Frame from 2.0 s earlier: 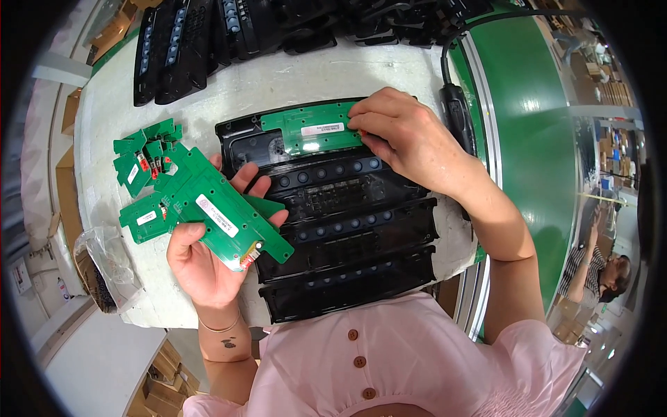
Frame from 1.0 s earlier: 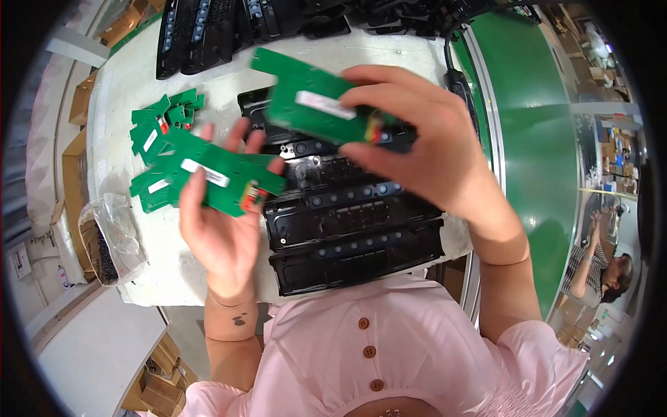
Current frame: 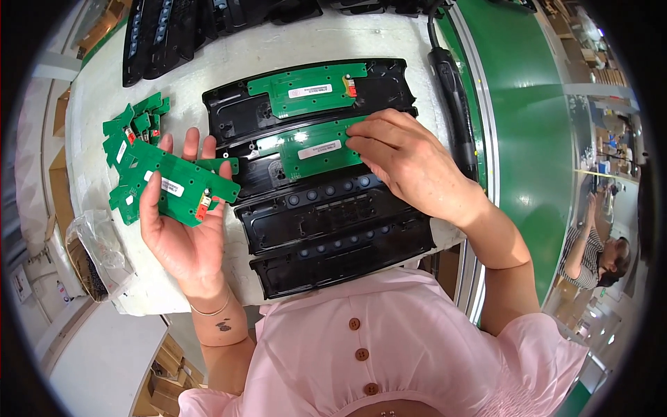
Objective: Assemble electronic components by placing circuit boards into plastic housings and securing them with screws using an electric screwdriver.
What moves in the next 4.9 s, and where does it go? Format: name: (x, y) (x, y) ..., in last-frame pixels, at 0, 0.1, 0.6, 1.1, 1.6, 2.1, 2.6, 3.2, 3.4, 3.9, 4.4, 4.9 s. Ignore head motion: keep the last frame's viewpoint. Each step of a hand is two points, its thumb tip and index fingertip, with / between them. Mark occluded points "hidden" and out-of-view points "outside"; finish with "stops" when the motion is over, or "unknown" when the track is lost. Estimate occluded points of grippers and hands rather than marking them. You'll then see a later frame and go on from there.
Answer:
green circuit board: (175, 186) (175, 185) (177, 182) (229, 143) (334, 203) stops
green circuit board: hidden hidden hidden (200, 193) (194, 185) (193, 186) (195, 187) (319, 229) (386, 227) (362, 253) (343, 253) (344, 257)
right hand: (375, 162)/(359, 144) (378, 161)/(363, 142) (356, 167)/(349, 151) (300, 185)/(280, 134) (388, 221)/(372, 200) (395, 211)/(382, 192) (392, 210)/(380, 193) (361, 257)/(362, 230) (413, 247)/(414, 226) (403, 267)/(395, 251) (380, 265)/(373, 248) (394, 258)/(385, 244)

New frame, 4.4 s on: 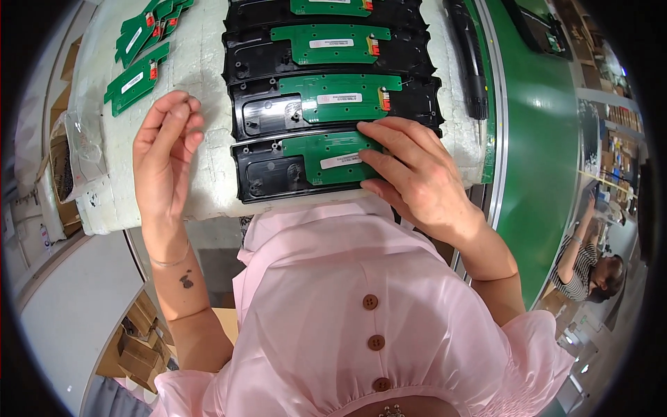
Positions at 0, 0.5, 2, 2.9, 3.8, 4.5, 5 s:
black electric screwdriver: (467, 57) (467, 57) (467, 57) (467, 57) (548, 75) (545, 42) (562, 38)
handful of small black screws: hidden hidden hidden hidden hidden (317, 59) (339, 35)
left hand: (176, 107)/(186, 96) (310, 170)/(303, 149) (113, 166)/(120, 152) (77, 130)/(77, 123) (47, 131)/(47, 132) (317, 28)/(337, 36) (337, 6)/(362, 13)
right hand: (380, 183)/(375, 154) (396, 178)/(388, 155) (111, 120)/(114, 115) (486, 38)/(484, 30) (517, 66)/(527, 37) (506, 27)/(522, 14) (521, 24)/(533, 10)

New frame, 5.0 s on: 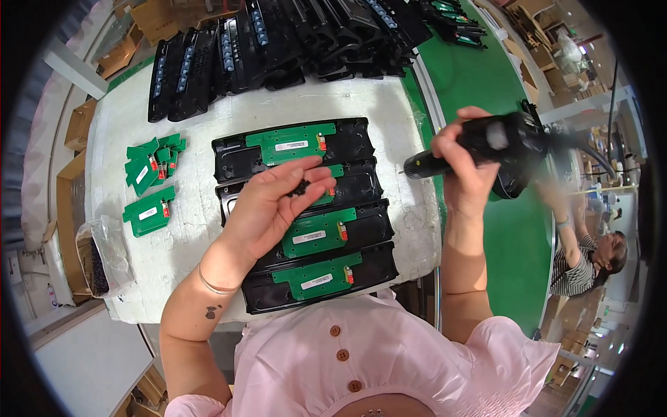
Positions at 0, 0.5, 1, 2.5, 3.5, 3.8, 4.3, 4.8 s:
black electric screwdriver: (479, 143) (440, 181) (363, 165) (341, 87) (266, 133) (346, 68) (342, 59) (278, 115)
handful of small black screws: (299, 189) (300, 204) (294, 207) hidden (285, 201) (307, 209) (293, 205) (280, 200)
left hand: (293, 165)/(315, 160) (303, 174)/(315, 170) (289, 177)/(302, 182) (314, 186)/(325, 188) (274, 173)/(296, 172) (301, 173)/(331, 174) (302, 180)/(315, 183) (278, 174)/(291, 163)
right hand: (443, 139)/(459, 109) (518, 250)/(522, 159) (460, 248)/(495, 165) (307, 99)/(297, 69) (355, 178)/(369, 90) (332, 69)/(320, 44) (309, 71)/(306, 54) (391, 162)/(363, 65)

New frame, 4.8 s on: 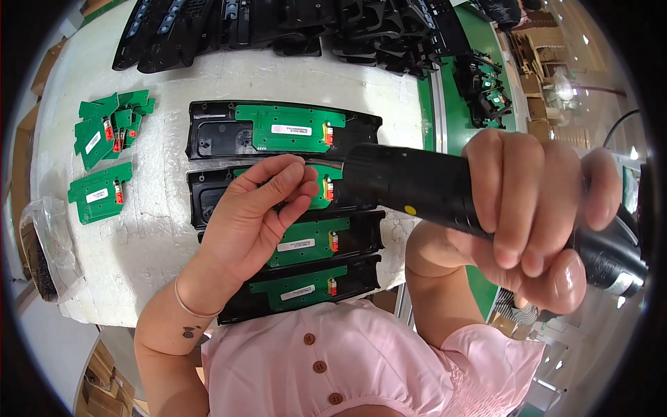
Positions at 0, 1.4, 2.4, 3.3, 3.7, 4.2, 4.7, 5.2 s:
black electric screwdriver: (485, 203) (428, 43) (492, 107) (457, 76) (498, 233) (423, 43) (374, 27) (485, 148)
handful of small black screws: (279, 205) hidden (304, 220) (289, 214) (282, 211) (299, 209) (282, 199) (264, 188)
left hand: (283, 172)/(300, 159) (311, 185)/(325, 181) (309, 180)/(339, 184) (302, 184)/(316, 179) (275, 168)/(295, 167) (298, 173)/(328, 169) (297, 173)/(314, 176) (258, 147)/(273, 145)
right hand: (514, 266)/(596, 220) (386, 21)/(397, 10) (476, 92)/(480, 52) (420, 65)/(428, 51) (538, 313)/(583, 264) (350, 23)/outside (298, 21)/(315, 2) (525, 182)/(577, 85)

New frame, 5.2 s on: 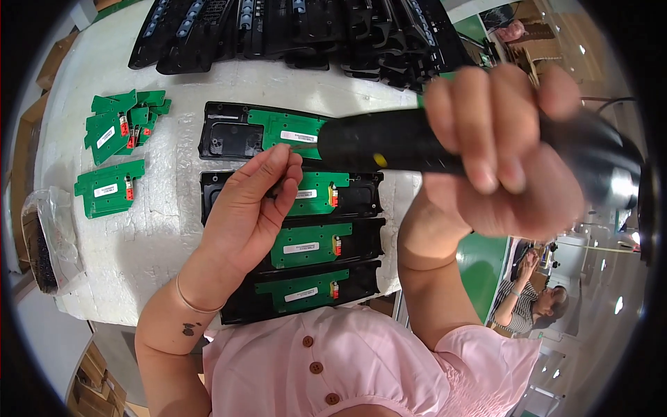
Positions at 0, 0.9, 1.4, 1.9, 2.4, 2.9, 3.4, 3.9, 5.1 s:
black electric screwdriver: (474, 146) (390, 39) (364, 36) (456, 169) (346, 32) (301, 22) (445, 155) (453, 210) (367, 96)
handful of small black screws: (275, 190) (302, 213) (291, 202) (280, 191) (290, 203) (271, 198) (252, 192) (265, 203) hidden
left hand: (272, 151)/(286, 149) (314, 179)/(332, 174) (309, 178)/(321, 167) (274, 150)/(291, 149) (285, 159)/(319, 161) (285, 177)/(300, 161) (245, 157)/(259, 152) (255, 162)/(269, 163) (306, 206)/(317, 204)
right hand: (508, 172)/(545, 93) (346, 15)/outside (323, 12)/(331, 2) (523, 232)/(587, 151) (299, 3)/outside (251, 6)/outside (538, 192)/(580, 108) (532, 279)/(561, 233) (340, 97)/(338, 54)

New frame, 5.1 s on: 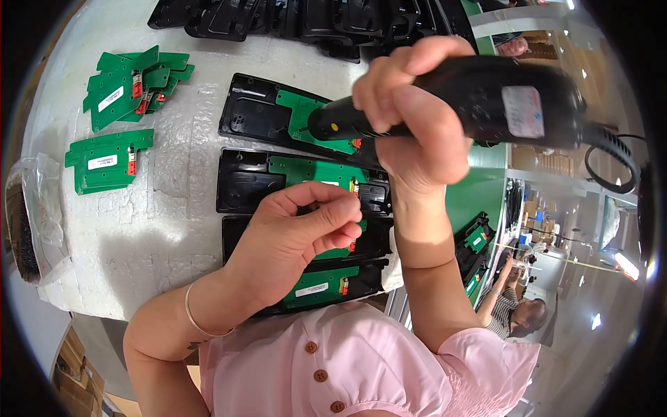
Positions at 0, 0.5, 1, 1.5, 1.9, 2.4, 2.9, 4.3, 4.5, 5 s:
black electric screwdriver: (448, 104) (493, 252) (463, 191) (460, 190) (488, 216) (486, 255) (459, 164) (492, 277) (491, 277) (476, 175)
handful of small black screws: hidden hidden (356, 265) (349, 255) (343, 246) (334, 233) (339, 243) (321, 241) (325, 242) (339, 250)
left hand: (344, 199)/(353, 199) (329, 185)/(335, 194) (365, 232)/(384, 245) (365, 230)/(377, 236) (342, 203)/(351, 202) (328, 191)/(360, 210) (347, 216)/(371, 217) (331, 203)/(343, 206) (335, 203)/(350, 211) (351, 218)/(365, 231)
right hand: (419, 99)/(429, 58) (554, 322)/(578, 285) (470, 201)/(490, 156) (423, 184)/(444, 143) (505, 240)/(540, 198) (533, 298)/(569, 275) (438, 152)/(461, 111) (529, 331)/(560, 300) (529, 320)/(561, 296) (467, 159)/(481, 130)

